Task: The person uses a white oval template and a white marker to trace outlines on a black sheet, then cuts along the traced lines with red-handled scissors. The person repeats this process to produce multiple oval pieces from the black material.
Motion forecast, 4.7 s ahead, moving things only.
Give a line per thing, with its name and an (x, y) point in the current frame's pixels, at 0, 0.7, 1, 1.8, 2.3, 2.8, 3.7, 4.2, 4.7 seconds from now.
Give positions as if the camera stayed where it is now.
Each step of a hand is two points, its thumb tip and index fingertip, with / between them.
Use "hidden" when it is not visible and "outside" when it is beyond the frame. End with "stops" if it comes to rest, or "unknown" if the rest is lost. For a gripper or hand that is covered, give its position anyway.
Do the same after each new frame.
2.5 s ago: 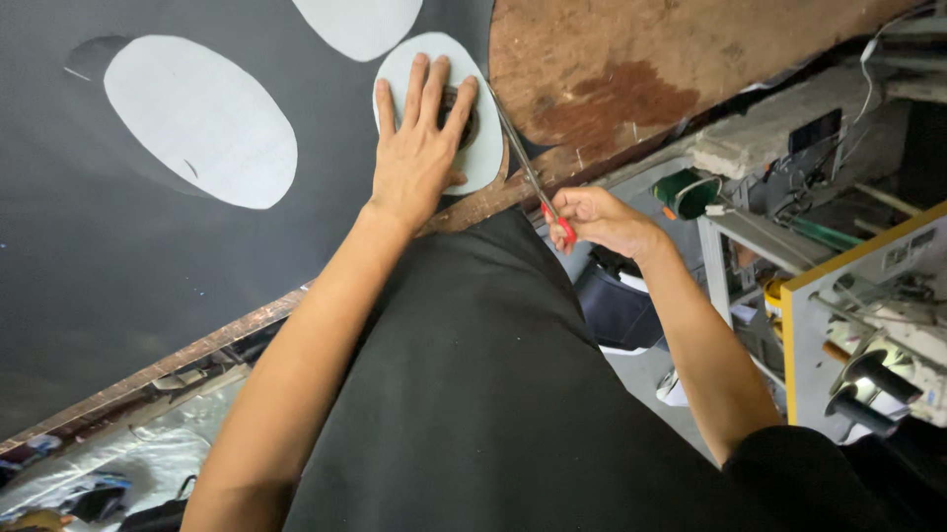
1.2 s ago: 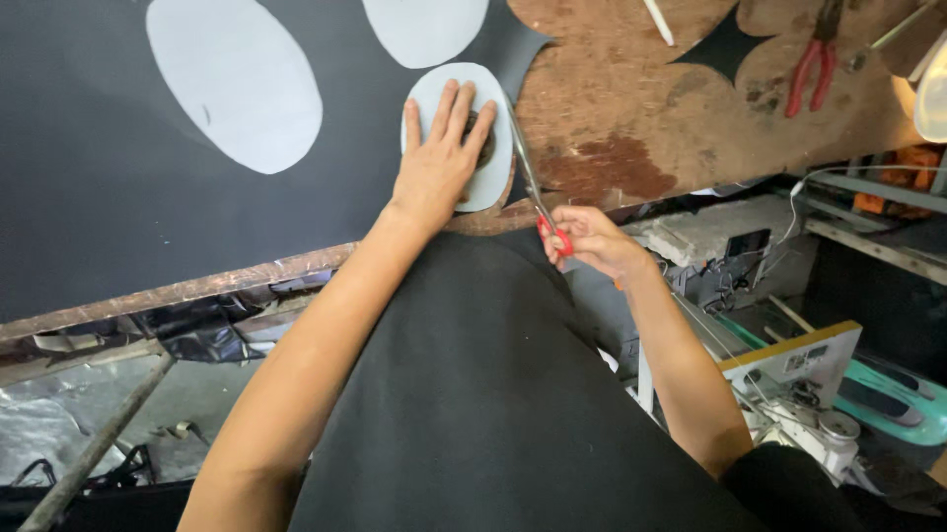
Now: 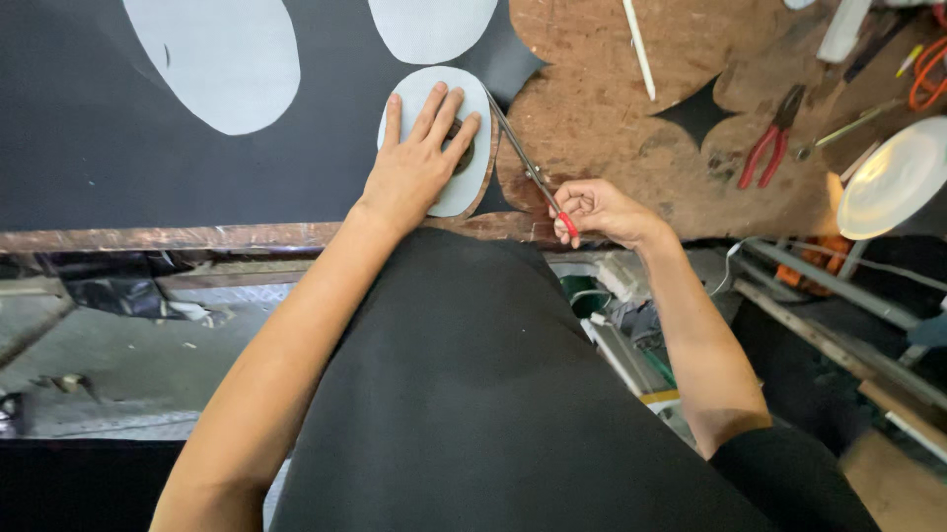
red-handled scissors: (536, 176) (537, 150) (539, 150) (551, 106) (554, 79) (550, 68) (522, 20) (507, 1) outside
left hand: (443, 156)/(474, 111) (452, 160)/(468, 112) (449, 164)/(468, 115) (450, 169)/(470, 116) (450, 175)/(471, 117) (454, 171)/(473, 115) (467, 156)/(466, 114) stops
right hand: (561, 225)/(556, 216) (582, 196)/(572, 190) (582, 196)/(572, 189) (620, 132)/(598, 129) (627, 87)/(608, 90) (627, 74)/(613, 77) (591, 4)/(589, 1) outside outside

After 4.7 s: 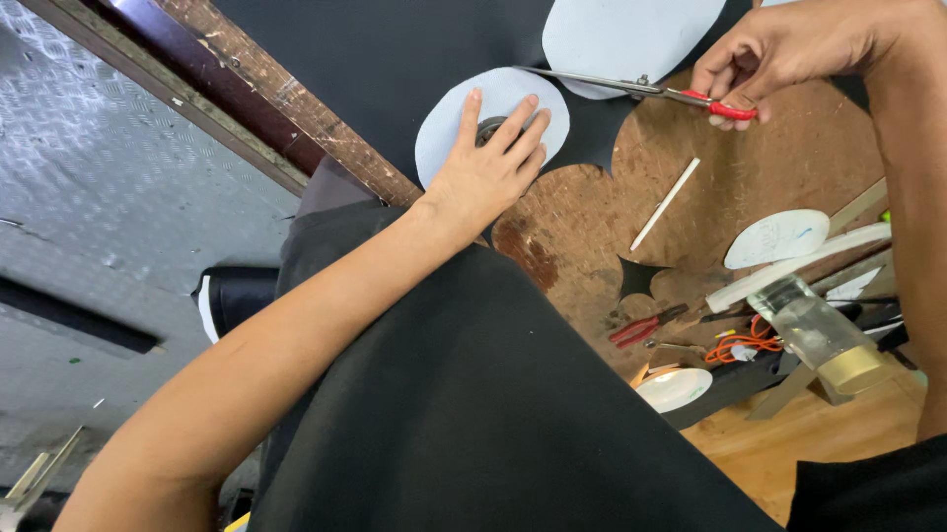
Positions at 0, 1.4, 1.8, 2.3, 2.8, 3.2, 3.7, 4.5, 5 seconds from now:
red-handled scissors: (648, 90) (638, 50) (633, 31) (615, 26) (596, 16) (614, 18) (627, 194) (489, 273) (490, 274)
left hand: (507, 178)/(536, 142) (501, 178)/(538, 137) (499, 181)/(538, 139) (497, 182)/(539, 141) (498, 185)/(539, 144) (506, 181)/(539, 142) (392, 144)/(433, 116) (446, 187)/(480, 152) (442, 194)/(479, 150)
right hand: (712, 125)/(694, 115) (706, 79)/(663, 75) (703, 41)/(677, 43) (682, 30)/(669, 28) (674, 36)/(659, 27) (686, 26)/(670, 10) (604, 269)/(598, 256) (522, 322)/(503, 308) (518, 326)/(499, 312)

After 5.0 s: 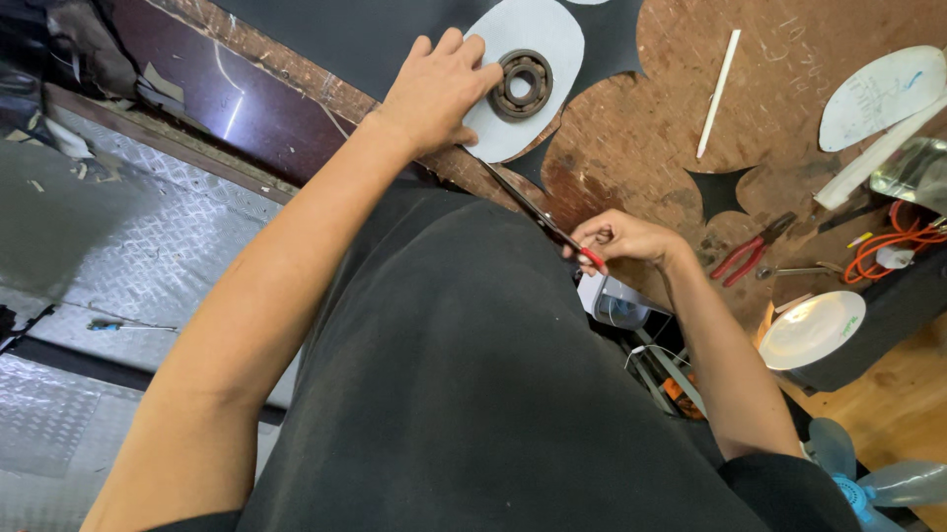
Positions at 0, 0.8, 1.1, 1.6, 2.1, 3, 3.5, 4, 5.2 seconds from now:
red-handled scissors: (545, 220) (533, 219) (531, 213) (533, 213) (532, 210) (524, 215) (518, 225) stops
left hand: (471, 140)/(491, 81) (472, 139)/(492, 85) (471, 140)/(487, 91) (468, 139)/(478, 96) (465, 139)/(475, 100) (460, 130)/(474, 102) (453, 127)/(469, 102) (450, 127)/(465, 107) (429, 131)/(459, 122)
right hand: (588, 264)/(564, 256) (571, 265)/(553, 260) (570, 257)/(548, 249) (580, 256)/(552, 246) (583, 252)/(555, 244) (559, 257)/(540, 248) (549, 274)/(531, 260) (553, 270)/(534, 262) (549, 273)/(534, 271)

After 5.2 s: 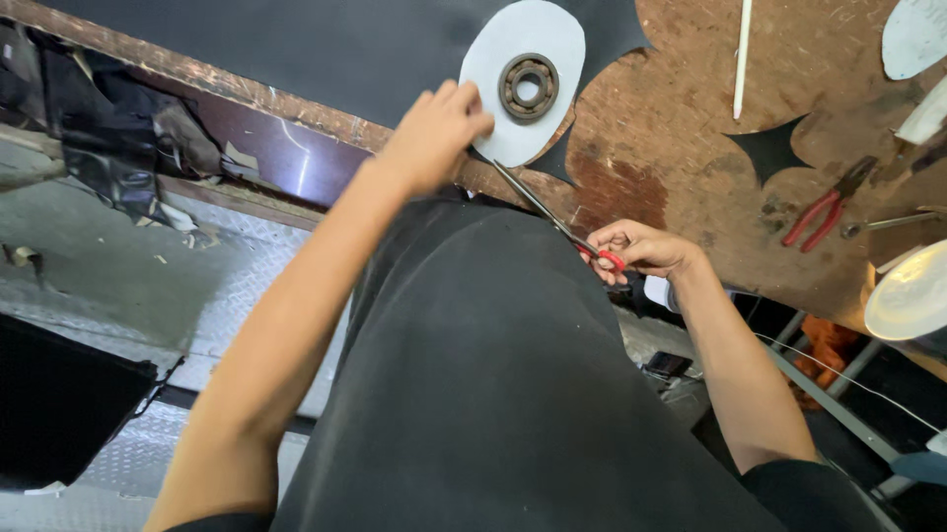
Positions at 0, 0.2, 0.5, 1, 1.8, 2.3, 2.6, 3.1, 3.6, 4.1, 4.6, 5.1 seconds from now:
red-handled scissors: (556, 222) (563, 225) (553, 216) (561, 222) (541, 210) (534, 214) (518, 216) (503, 225) (484, 221) (468, 223) (456, 216) (452, 219)
left hand: (460, 145)/(485, 130) (464, 172)/(469, 136) (471, 148)/(474, 123) (461, 151)/(474, 125) (466, 136)/(471, 125) (465, 109)/(465, 85) (463, 111)/(464, 86) (459, 93)/(458, 75) (458, 91)/(457, 75) (460, 69)/(463, 47) (460, 73)/(461, 48) (461, 65)/(466, 34)
right hand: (602, 264)/(587, 264) (604, 261)/(587, 262) (598, 255)/(584, 256) (607, 262)/(592, 261) (583, 251)/(564, 243) (572, 261)/(554, 252) (554, 265)/(537, 256) (530, 279)/(512, 262) (500, 274)/(487, 261) (481, 274)/(467, 264) (458, 272)/(451, 257) (452, 274)/(444, 257)

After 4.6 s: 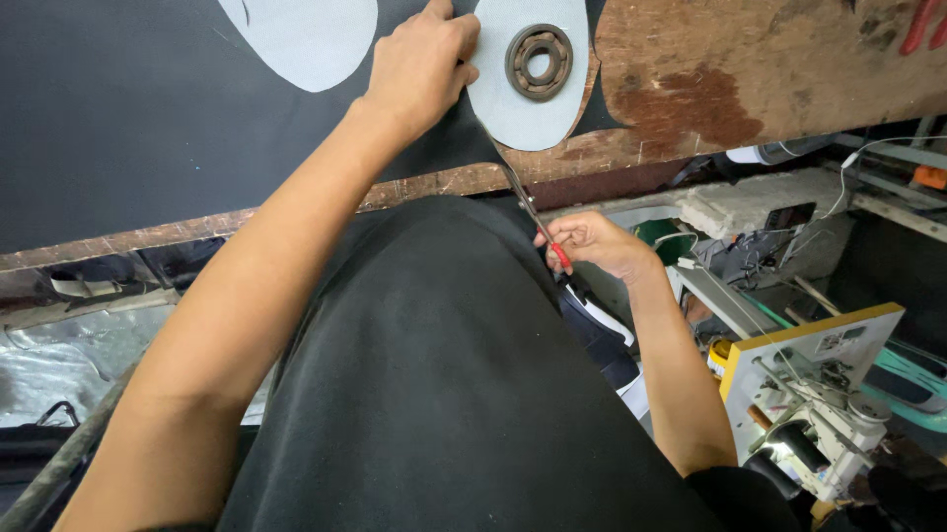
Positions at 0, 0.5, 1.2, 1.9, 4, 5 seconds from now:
red-handled scissors: (527, 204) (526, 210) (509, 219) (487, 210) (447, 221) (541, 176)
left hand: (472, 73)/(463, 50) (469, 66)/(461, 34) (451, 84)/(439, 60) (451, 57)/(439, 36) (437, 9)/(423, 42) (445, 35)/(441, 8)
right hand: (555, 256)/(539, 244) (551, 261)/(534, 247) (533, 268)/(518, 254) (503, 258)/(492, 244) (446, 254)/(435, 240) (510, 231)/(506, 216)

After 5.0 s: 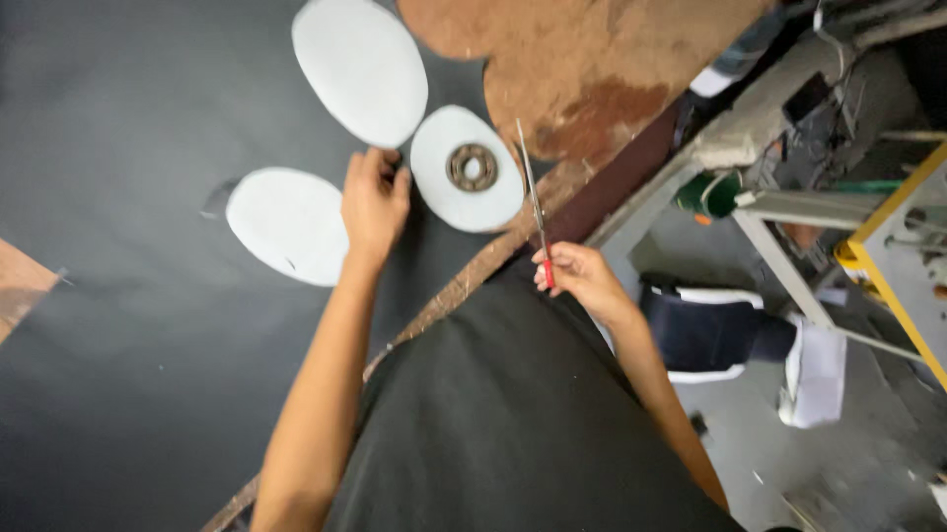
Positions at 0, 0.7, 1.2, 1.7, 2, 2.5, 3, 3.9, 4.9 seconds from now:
red-handled scissors: (537, 214) (568, 55) (531, 14) (543, 9) outside outside outside stops
metal ball bearing: (472, 167) (479, 170) (360, 71) stops
white oval piece: (466, 170) (466, 170) (466, 170) (466, 170) (475, 163) (487, 153) (468, 167) (302, 318) (242, 349)
left hand: (408, 172)/(395, 159) (486, 187)/(472, 132) (390, 81)/(313, 16) (399, 170)/(366, 139) (477, 169)/(416, 182) (483, 163)/(435, 178) (441, 158)/(403, 157) (295, 319)/(275, 323) (227, 348)/(187, 369)
right hand: (549, 271)/(539, 261) (567, 113)/(556, 111) (529, 75)/(522, 73) (552, 59)/(544, 60) outside outside outside (476, 104)/(466, 90) (547, 2)/outside

